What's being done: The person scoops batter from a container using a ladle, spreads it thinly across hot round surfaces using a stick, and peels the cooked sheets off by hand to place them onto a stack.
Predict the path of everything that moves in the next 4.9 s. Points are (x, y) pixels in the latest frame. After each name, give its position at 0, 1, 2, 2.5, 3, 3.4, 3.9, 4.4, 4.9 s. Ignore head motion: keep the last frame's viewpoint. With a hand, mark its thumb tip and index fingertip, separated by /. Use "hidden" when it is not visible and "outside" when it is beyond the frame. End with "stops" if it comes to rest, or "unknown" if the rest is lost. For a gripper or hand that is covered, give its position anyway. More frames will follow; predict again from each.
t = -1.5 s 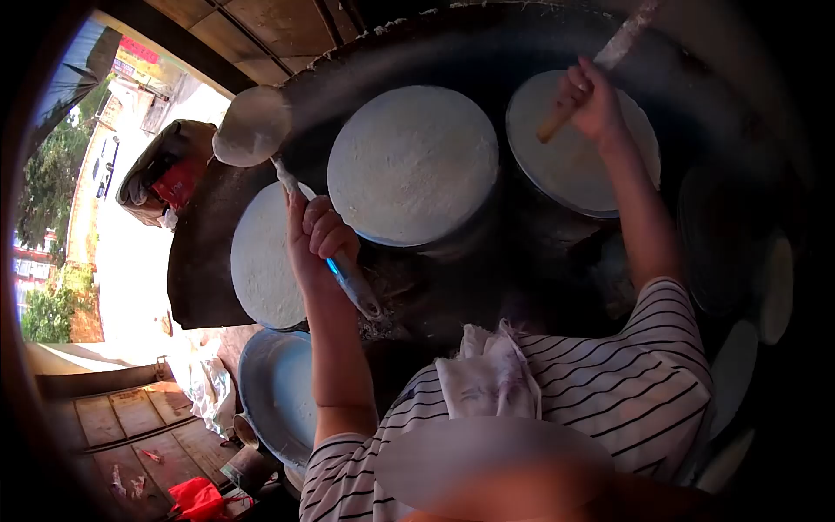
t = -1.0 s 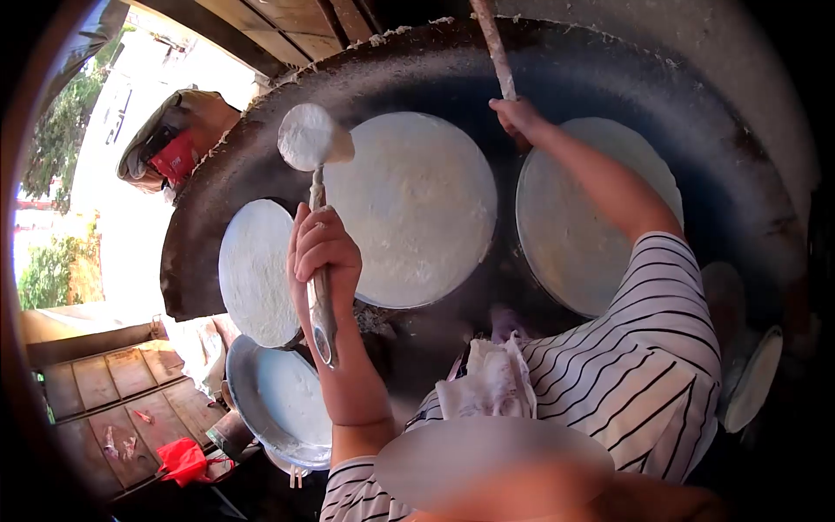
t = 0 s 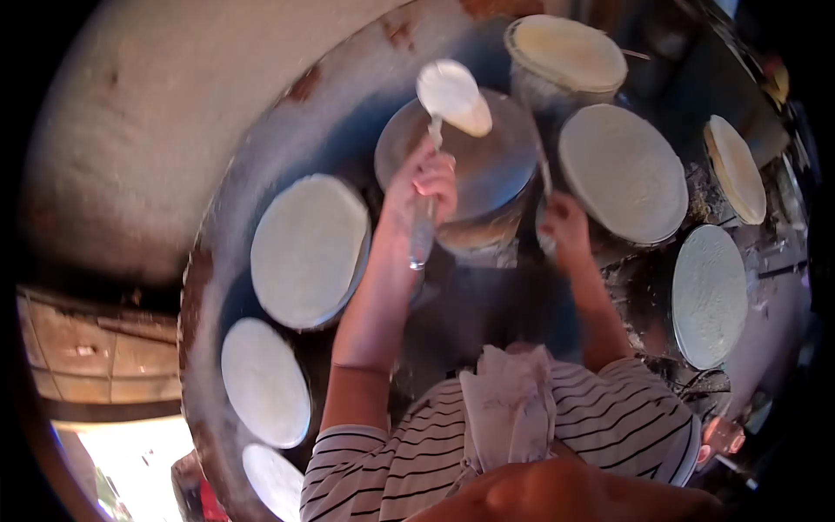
metal ladle: (434, 141) (441, 110) (398, 139) (448, 162) (478, 186) (469, 219) (463, 211) (367, 202) (331, 253)
long flat spreading stick: (541, 159) (512, 127) (468, 107) (472, 111) (458, 130) (485, 143) (504, 138) (405, 191) (485, 208)
left hand: (425, 139)/(421, 162) (448, 118)/(440, 103) (416, 152)/(400, 140) (469, 194)/(448, 173) (497, 228)/(478, 201) (492, 260)/(468, 237) (496, 254)/(474, 239) (400, 244)/(368, 215) (361, 299)/(330, 266)
right hand: (548, 212)/(552, 193) (526, 167)/(520, 152) (503, 133)/(494, 127) (513, 119)/(500, 112) (509, 130)/(500, 127) (544, 130)/(532, 129) (558, 144)/(545, 138) (413, 221)/(414, 218) (483, 231)/(483, 219)

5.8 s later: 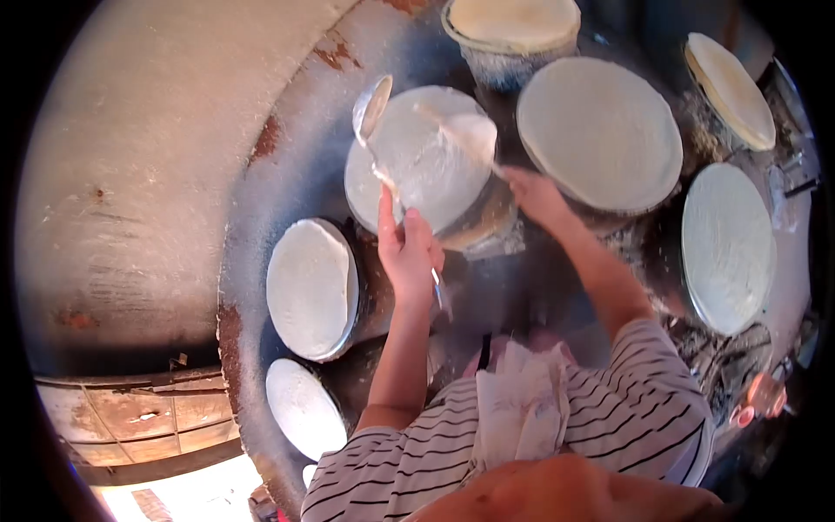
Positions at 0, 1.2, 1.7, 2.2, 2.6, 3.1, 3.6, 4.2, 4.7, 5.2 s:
metal ladle: (384, 176) (406, 242) outside (440, 512) (436, 512) (443, 509) (443, 509) hidden hidden hidden
long flat spreading stick: (472, 147) (476, 173) (530, 324) (590, 264) (572, 271) (626, 321) (589, 309) (618, 359) (585, 370) (696, 356)
left hand: (412, 214)/(385, 189) (405, 251)/(411, 275) outside (435, 514)/(442, 509) (429, 516)/(440, 513) outside/(455, 521) outside (423, 442)/(418, 444) (399, 446)/(403, 445) (497, 350)/(503, 344)
right hand: (514, 182)/(506, 164) (514, 197)/(504, 182) (583, 325)/(581, 318) (594, 245)/(594, 243) (588, 252)/(588, 246) (644, 309)/(645, 305) (630, 313)/(630, 309) (626, 384)/(628, 376) (596, 401)/(599, 394) (683, 374)/(685, 375)

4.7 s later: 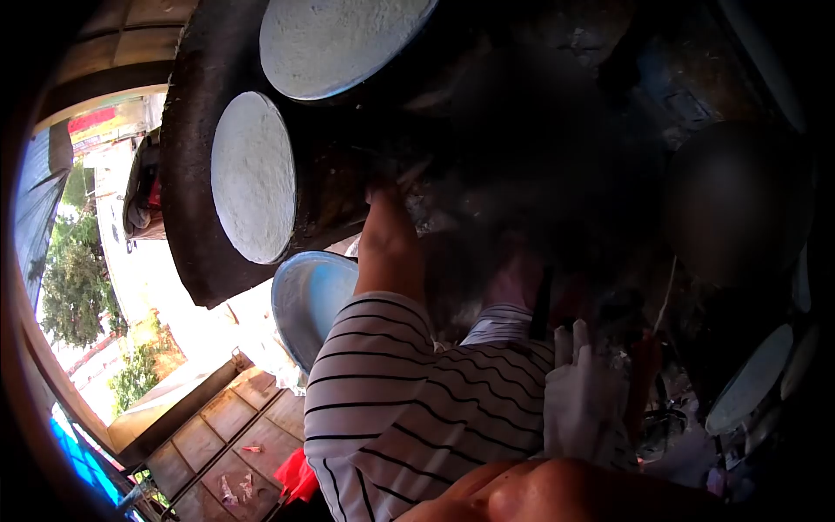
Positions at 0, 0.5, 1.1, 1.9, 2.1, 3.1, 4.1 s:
long flat spreading stick: (665, 300) (717, 403) (766, 429) hidden hidden (708, 417) (652, 475)
thin round cooked sheet: (749, 378) (749, 378) (747, 378) hidden hidden (740, 401) (740, 392)
left hand: (382, 157)/(385, 159) (653, 188)/(656, 190) (792, 356)/(795, 352) unknown
right hand: (645, 337)/(645, 332) (705, 404)/(700, 405) (738, 439)/(735, 444) unknown

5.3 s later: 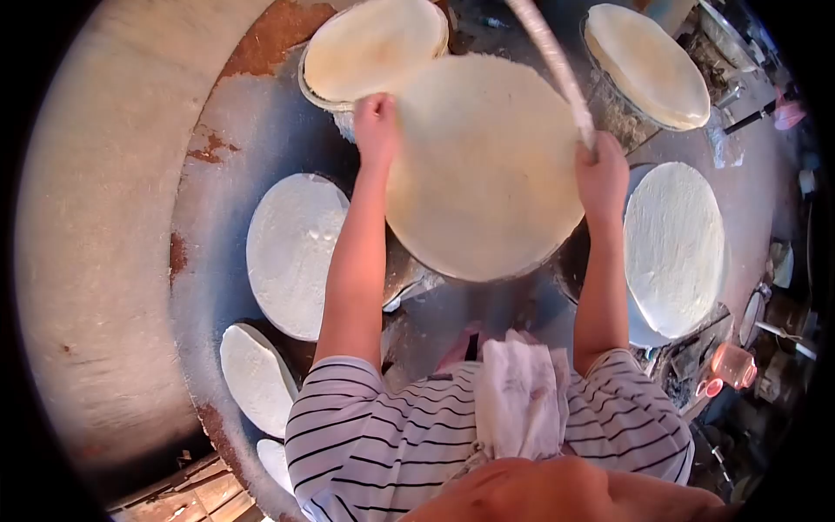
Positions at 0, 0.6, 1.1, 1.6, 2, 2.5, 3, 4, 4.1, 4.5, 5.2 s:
metal ladle: hidden hidden hidden hidden outside outside outside outside outside outside (478, 241)
long flat spreading stick: (561, 72) hidden (712, 122) (477, 131) (369, 479) outside outside outside outside outside (523, 263)
thin round cooked sheet: (483, 167) (693, 13) (650, 60) hidden hidden hidden hidden hidden hidden (603, 54) (603, 54)
left hand: (392, 99)/(388, 99) outside (604, 59)/(612, 50) (437, 405)/(414, 398) outside outside outside outside outside outside (482, 241)/(483, 218)
right hand: (584, 144)/(590, 145) (749, 73)/(753, 82) (709, 104)/(705, 99) (537, 205)/(531, 206) (413, 465)/(410, 468) outside outside outside outside outside/(402, 517) (506, 321)/(513, 297)

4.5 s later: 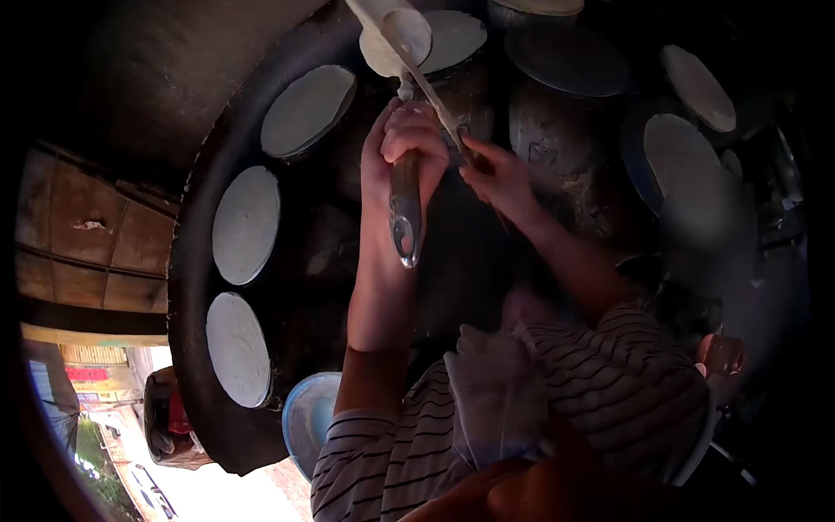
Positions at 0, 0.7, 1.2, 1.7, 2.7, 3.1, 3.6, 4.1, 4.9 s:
metal ladle: (406, 102) (611, 55) (576, 28) (545, 19) (538, 42) (556, 59) (572, 66) (530, 19) outside
long flat spreading stick: (424, 85) (623, 93) (602, 48) (604, 54) (598, 52) (599, 40) (561, 32) (595, 60) (513, 71)
left hand: (394, 104)/(393, 126) (614, 54)/(616, 50) (569, 34)/(575, 27) (540, 27)/(546, 19) (537, 59)/(533, 46) (549, 81)/(550, 64) (563, 83)/(561, 72) (534, 29)/(530, 22) outside
right hand: (474, 176)/(470, 146) (604, 115)/(611, 109) (595, 84)/(599, 74) (596, 84)/(599, 75) (623, 64)/(616, 55) (615, 60)/(607, 51) (604, 51)/(595, 44) (642, 79)/(632, 72) (501, 87)/(506, 88)

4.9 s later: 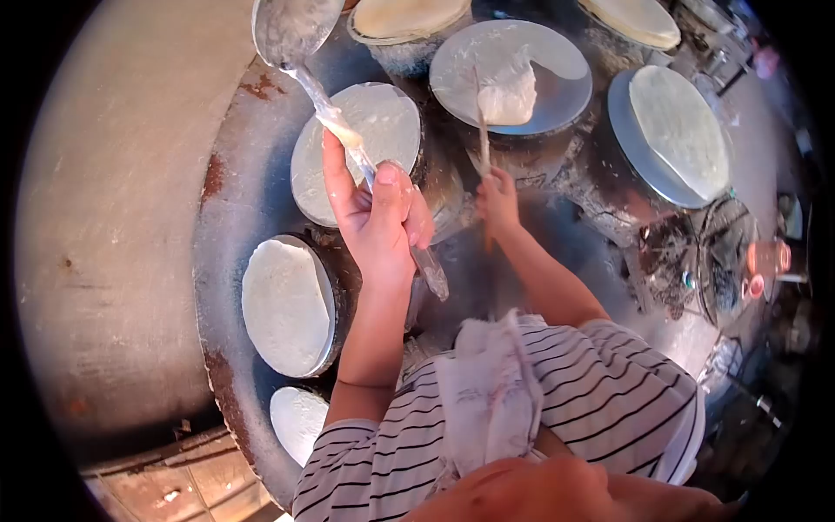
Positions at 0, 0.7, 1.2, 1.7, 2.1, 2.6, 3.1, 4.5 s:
metal ladle: (342, 130) (474, 90) (585, 57) (577, 81) (681, 68) (652, 351) outside outside
long flat spreading stick: (484, 141) (567, 108) (587, 88) (600, 116) (585, 83) (544, 258) (474, 324) (317, 506)
thin round cooked sheet: (395, 519) (395, 519) (395, 519) (395, 519) (395, 519) (395, 519) (395, 519) outside
left hand: (388, 166)/(332, 126) (487, 135)/(446, 99) (559, 74)/(552, 69) (555, 86)/(553, 94) (587, 115)/(597, 140) (535, 418)/(539, 404) outside outside
right hand: (485, 174)/(487, 168) (587, 150)/(583, 139) (621, 120)/(615, 111) (624, 154)/(616, 146) (615, 125)/(607, 114) (591, 249)/(582, 243) (519, 288)/(514, 284) (328, 509)/(338, 502)

